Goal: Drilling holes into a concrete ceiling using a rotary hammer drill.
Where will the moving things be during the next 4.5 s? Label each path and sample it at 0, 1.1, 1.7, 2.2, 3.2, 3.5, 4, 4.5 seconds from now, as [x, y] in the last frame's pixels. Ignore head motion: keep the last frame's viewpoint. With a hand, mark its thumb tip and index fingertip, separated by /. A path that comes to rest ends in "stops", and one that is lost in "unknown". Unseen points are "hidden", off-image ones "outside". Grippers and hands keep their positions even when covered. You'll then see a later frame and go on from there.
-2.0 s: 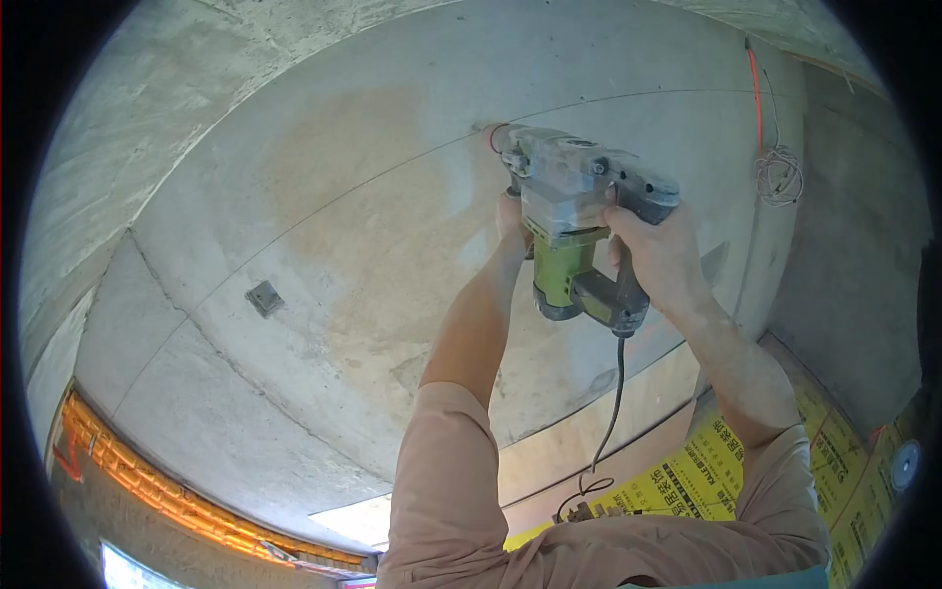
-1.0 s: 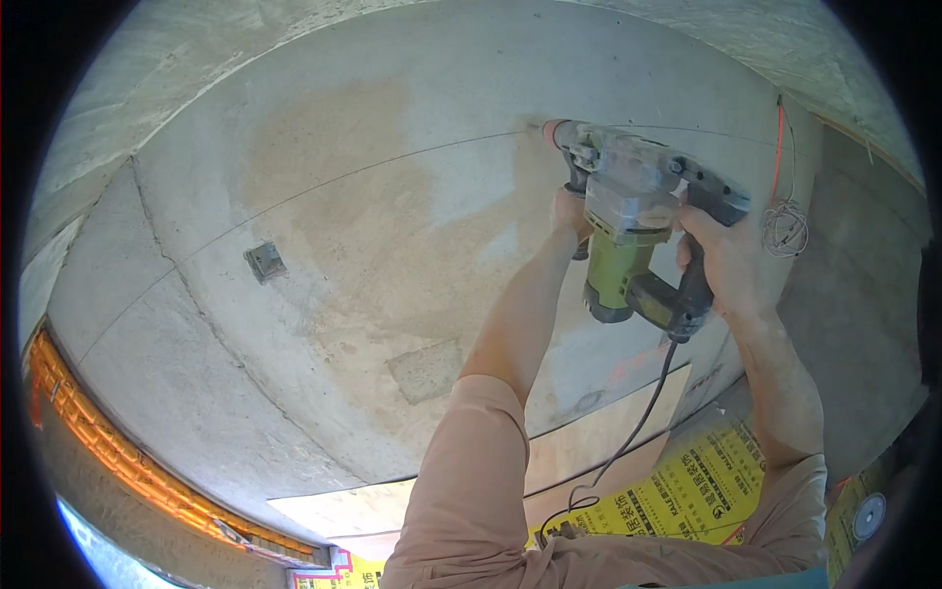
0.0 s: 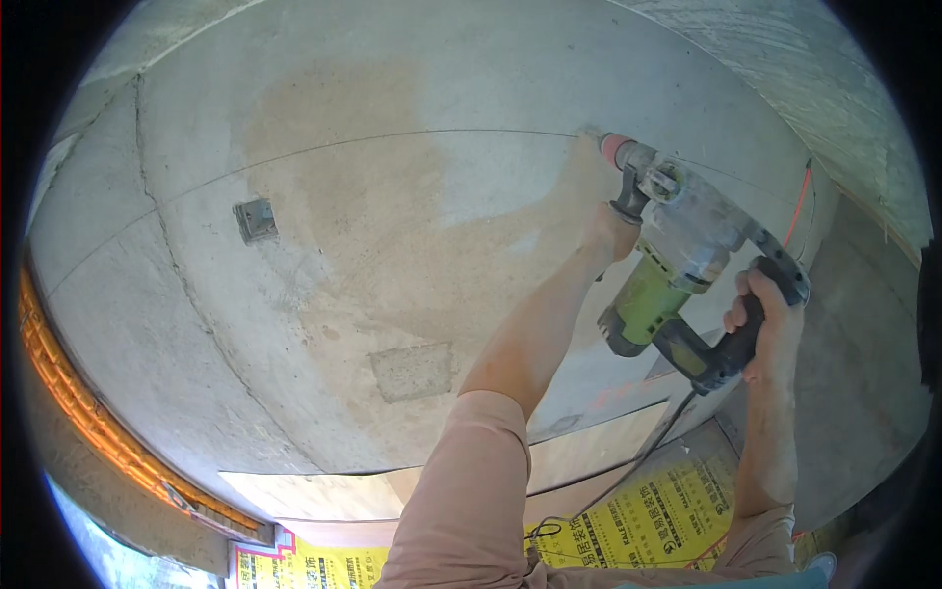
grey and green rotary hammer drill: [687, 244] [719, 226] [725, 220] [729, 223] [722, 217] stops
left hand: [632, 223]/[622, 228] [667, 204]/[660, 215] [671, 198]/[666, 208] [680, 202]/[672, 208] [676, 193]/[672, 199] stops
right hand: [755, 271]/[755, 270] [774, 240]/[774, 234] [776, 237]/[776, 226] [775, 239]/[780, 229] [765, 238]/[768, 229] [766, 239]/[770, 225] [759, 242]/[763, 229] [757, 233]/[760, 222]

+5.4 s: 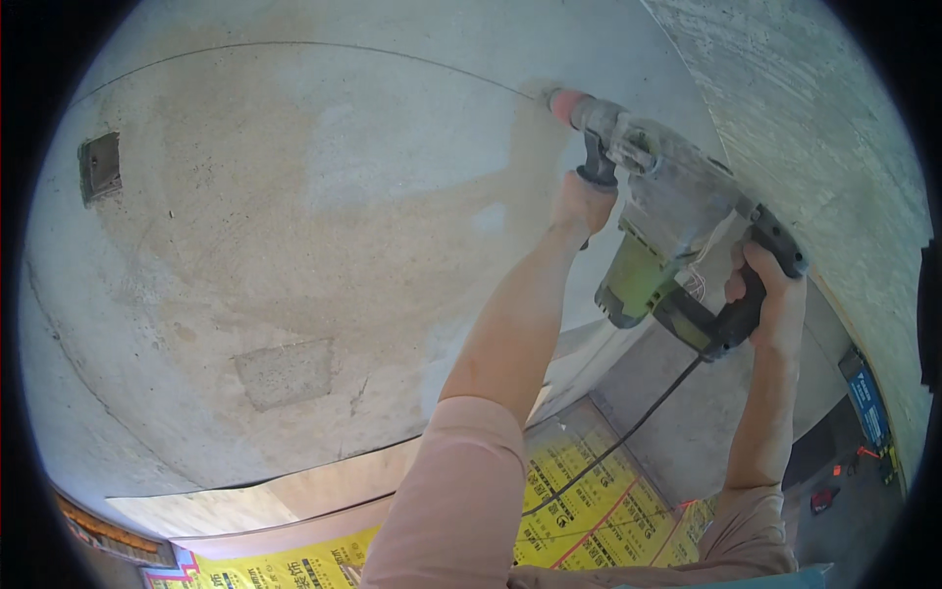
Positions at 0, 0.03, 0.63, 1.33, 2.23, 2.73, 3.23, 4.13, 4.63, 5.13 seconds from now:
grey and green rotary hammer drill: [677, 216] [679, 217] [667, 221] [599, 267] [503, 235] [527, 205] [586, 162] [610, 142] [622, 140] [636, 141]
left hand: [607, 185]/[596, 189] [606, 185]/[595, 188] [600, 196]/[572, 202] [472, 189]/[492, 195] [379, 159]/[413, 158] [412, 145]/[452, 143] [485, 115]/[503, 120] [507, 95]/[526, 90] [517, 91]/[529, 84] [523, 91]/[528, 79]
right hand: [750, 244]/[746, 240] [750, 244]/[747, 241] [766, 256]/[760, 259] [743, 397]/[729, 386] [688, 402]/[661, 365] [715, 379]/[689, 370] [812, 333]/[795, 275] [791, 307]/[790, 209] [796, 299]/[791, 203] [799, 302]/[791, 225]

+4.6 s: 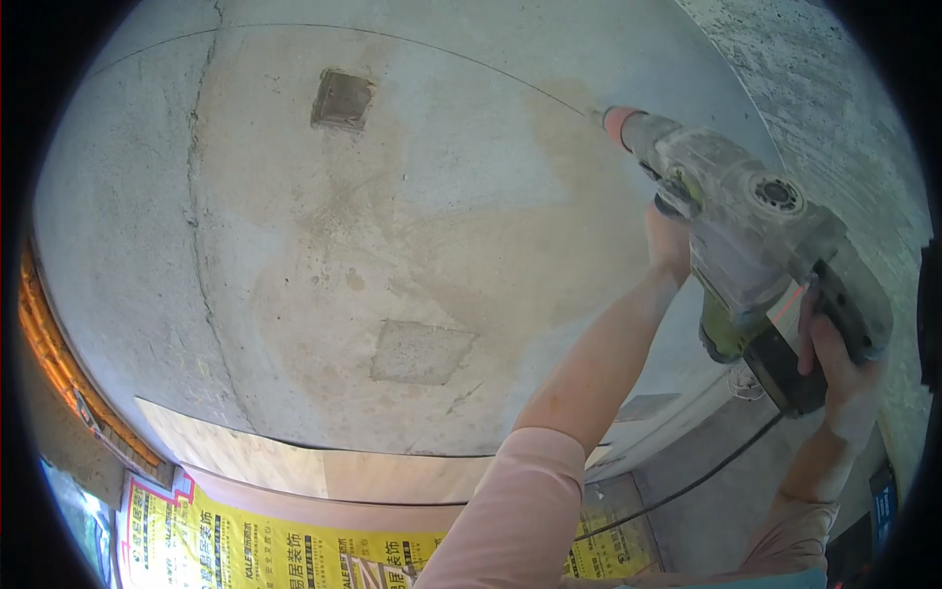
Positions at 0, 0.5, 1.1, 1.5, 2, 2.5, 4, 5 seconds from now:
grey and green rotary hammer drill: [751, 241] [757, 243] [761, 240] [758, 235] [756, 232] [757, 232] [743, 218] [712, 223]
left hand: [689, 191]/[694, 187] [692, 192]/[694, 183] [696, 190]/[698, 182] [696, 183]/[697, 174] [696, 184]/[696, 172] [698, 179]/[699, 170] [694, 177]/[688, 163] [656, 191]/[649, 197]
right hand: [818, 319]/[820, 280] [821, 324]/[821, 291] [821, 319]/[822, 286] [819, 311]/[821, 275] [820, 310]/[827, 267] [819, 305]/[823, 270] [802, 278]/[797, 253] [802, 267]/[797, 257]

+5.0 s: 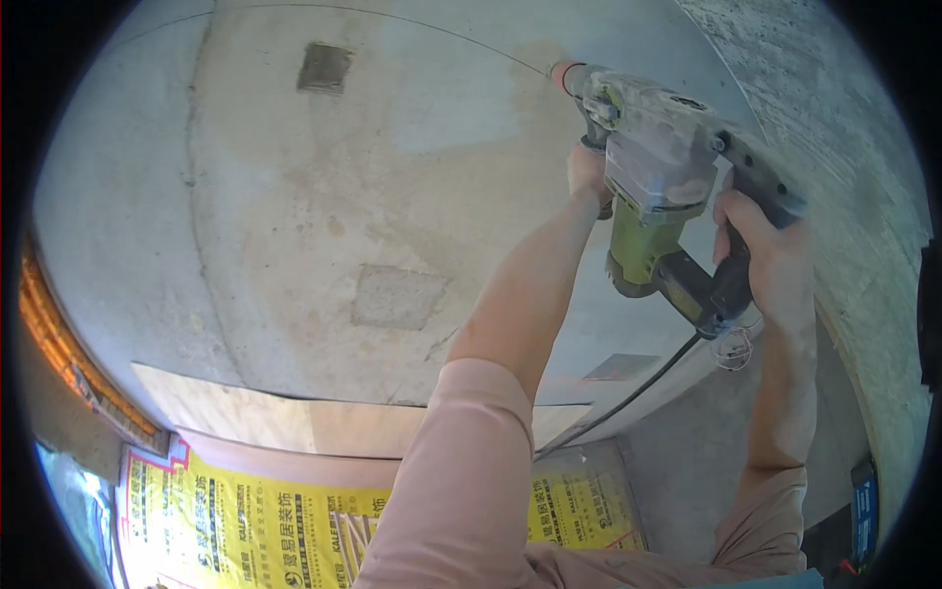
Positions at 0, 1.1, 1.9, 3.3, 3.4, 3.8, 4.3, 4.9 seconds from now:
grey and green rotary hammer drill: [659, 169] [521, 466] [514, 490] [388, 494] [355, 486] [272, 387] [374, 176] [346, 158]
left hand: [615, 145]/[611, 151] [510, 483]/[514, 462] [508, 497]/[502, 478] [358, 436]/[368, 446] [326, 427]/[337, 436] [308, 276]/[330, 299] [382, 142]/[403, 166] [367, 129]/[397, 149]
right hand: [728, 196]/[723, 188] [581, 514]/[575, 484] [588, 533]/[578, 511] [453, 578]/[449, 543] outside/[418, 556] [299, 566]/[314, 523] [333, 327]/[375, 272] [242, 265]/[298, 207]

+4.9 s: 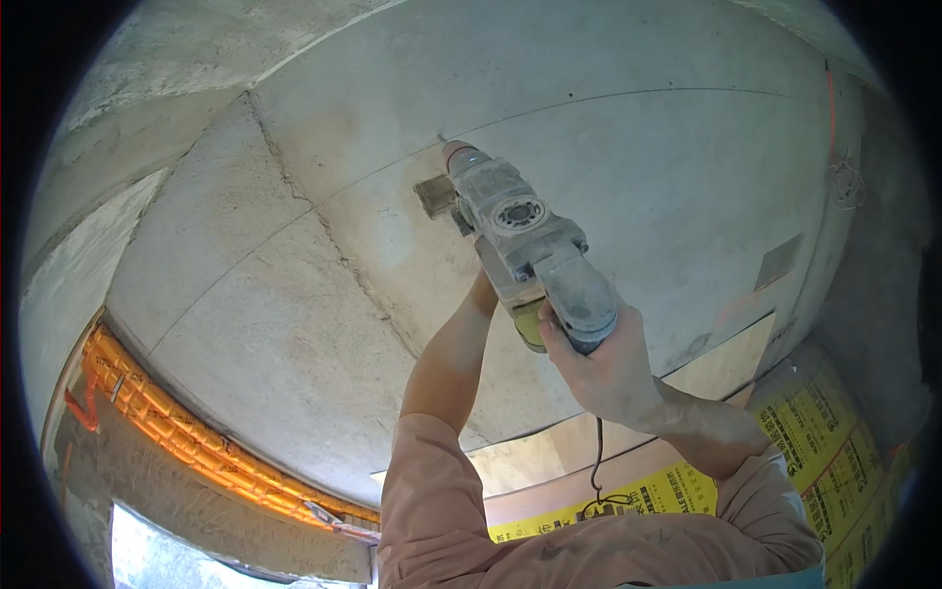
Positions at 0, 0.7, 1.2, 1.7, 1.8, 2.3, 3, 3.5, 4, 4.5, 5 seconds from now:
grey and green rotary hammer drill: [523, 246] [527, 220] [537, 198] [540, 183] [541, 181] [550, 170] [560, 151] stops
left hand: [501, 214]/[531, 214] [502, 192]/[539, 182] [502, 184]/[538, 161] [515, 167]/[540, 155] [519, 165]/[539, 156] [550, 151]/[550, 154] [546, 138]/[558, 140] [546, 135]/[561, 128] [544, 132]/[554, 127] [549, 128]/[552, 121] [541, 128]/[542, 117]
right hand: [545, 330]/[552, 290] [517, 298]/[530, 270] [510, 271]/[529, 264] [492, 239]/[507, 234] [499, 231]/[512, 222] [517, 212]/[516, 178] [540, 195]/[545, 150] [544, 203]/[544, 151] [551, 205]/[547, 155] [559, 197]/[554, 156] [557, 206]/[555, 171]

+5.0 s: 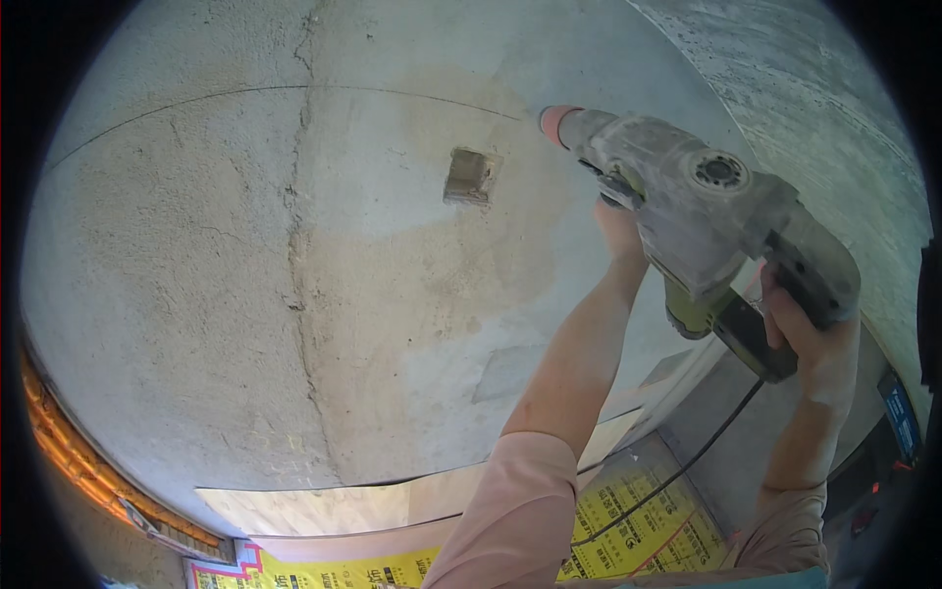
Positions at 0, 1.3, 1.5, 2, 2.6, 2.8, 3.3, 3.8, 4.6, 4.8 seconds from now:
grey and green rotary hammer drill: [702, 225] [705, 215] [703, 215] [697, 215] [692, 213] [683, 214] [659, 221] [667, 254] [586, 543] [577, 555]
left hand: [631, 180]/[627, 170] [632, 176]/[633, 170] [625, 167]/[626, 159] [623, 169]/[626, 161] [627, 167]/[624, 160] [620, 171]/[619, 164] [602, 188]/[595, 193] [596, 218]/[578, 223] [507, 539]/[500, 539] [532, 511]/[530, 523]
right hand: [770, 295]/[775, 264] [771, 289]/[772, 262] [769, 284]/[767, 255] [765, 287]/[764, 262] [758, 284]/[755, 256] [752, 280]/[749, 253] [737, 265]/[734, 252] [780, 328]/[776, 300] [585, 513]/[584, 517] [565, 516]/[559, 525]

